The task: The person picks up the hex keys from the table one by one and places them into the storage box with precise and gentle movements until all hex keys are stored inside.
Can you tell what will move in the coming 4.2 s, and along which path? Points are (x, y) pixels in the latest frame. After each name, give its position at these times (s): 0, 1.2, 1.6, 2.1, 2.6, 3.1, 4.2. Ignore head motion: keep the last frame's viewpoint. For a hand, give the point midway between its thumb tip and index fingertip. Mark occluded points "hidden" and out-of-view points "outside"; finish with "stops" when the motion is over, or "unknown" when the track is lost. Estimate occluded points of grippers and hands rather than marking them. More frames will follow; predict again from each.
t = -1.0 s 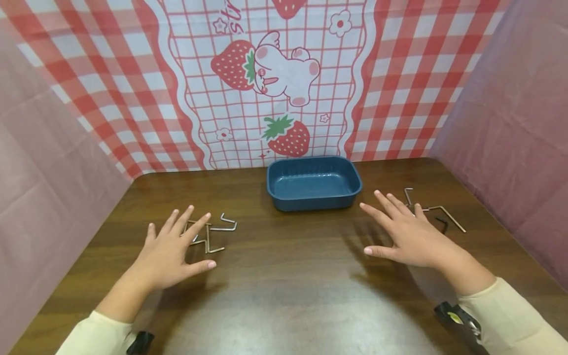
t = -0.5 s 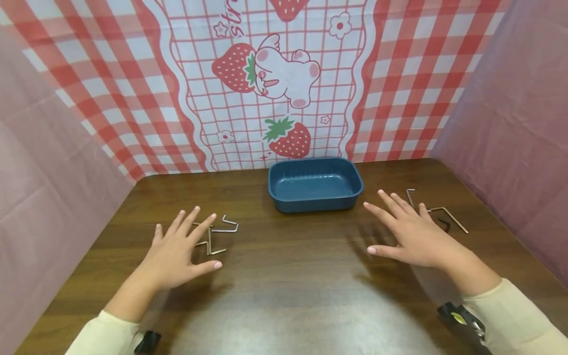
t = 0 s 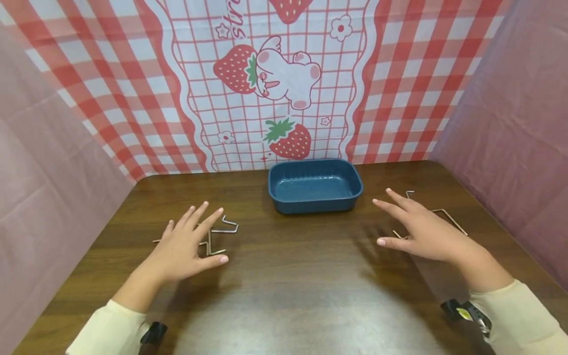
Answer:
left hand: (231, 233) (257, 216) (263, 206) (269, 193) (273, 185) (277, 186) (278, 192)
right hand: (379, 222) (374, 197) (371, 191) (366, 186) (361, 181) (362, 178) (370, 189)

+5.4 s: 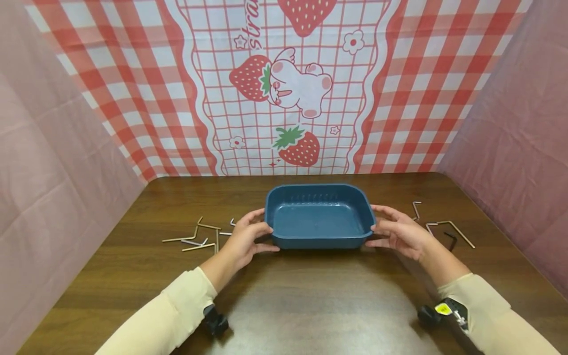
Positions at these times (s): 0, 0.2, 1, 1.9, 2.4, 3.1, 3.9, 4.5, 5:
blue plastic storage box: (319, 217) (318, 221) (314, 232) stops
left hand: (275, 219) (273, 224) (268, 235) (267, 227) stops
right hand: (374, 216) (373, 220) (367, 231) (375, 230) (402, 223) (429, 219) (456, 223) stops

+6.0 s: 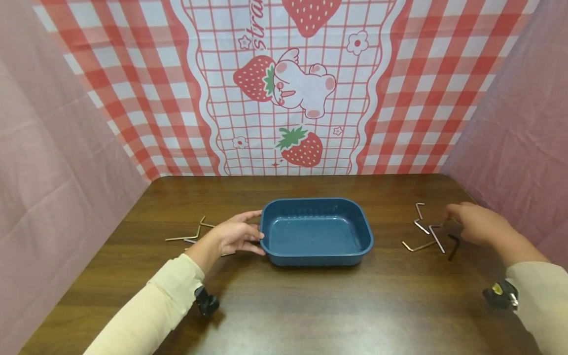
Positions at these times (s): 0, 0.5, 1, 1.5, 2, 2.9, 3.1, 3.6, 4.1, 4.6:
long gold hex key: (451, 220) (430, 216) (406, 216) (379, 215) (352, 215) (317, 220) (314, 224) (317, 233) stops
right hand: (459, 224) (435, 220) (410, 219) (383, 219) (356, 218) (322, 218) (317, 221) (314, 222) (319, 224) (325, 221)

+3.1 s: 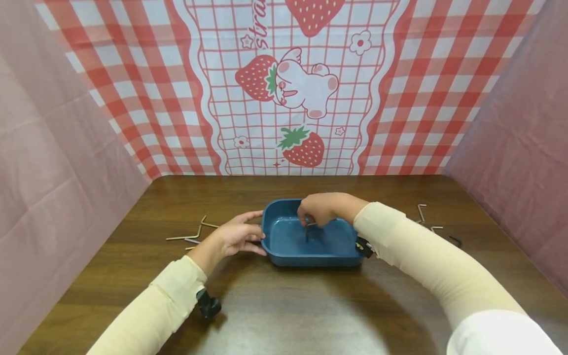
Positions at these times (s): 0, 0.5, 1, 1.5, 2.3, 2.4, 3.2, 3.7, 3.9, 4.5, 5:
right hand: (318, 222) (316, 223) (320, 225) (327, 222) (351, 222) (356, 222) (395, 228) (412, 244) (413, 249) (412, 246) (412, 245)

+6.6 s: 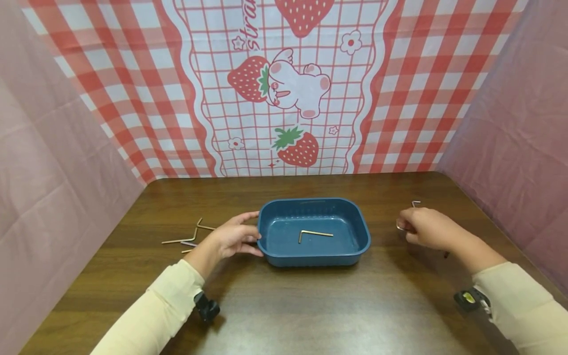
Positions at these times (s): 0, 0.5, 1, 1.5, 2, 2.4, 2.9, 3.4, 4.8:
gold hex key: (405, 230) (393, 221) (370, 215) (343, 212) (320, 224) (303, 226) (299, 230) (295, 231) (297, 236)
right hand: (411, 230) (400, 222) (377, 217) (351, 213) (326, 221) (308, 223) (306, 226) (298, 227) (319, 221)

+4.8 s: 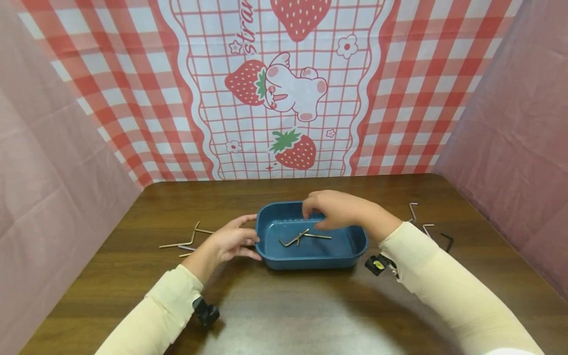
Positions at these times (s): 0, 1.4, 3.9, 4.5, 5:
right hand: (316, 223) (375, 217) unknown

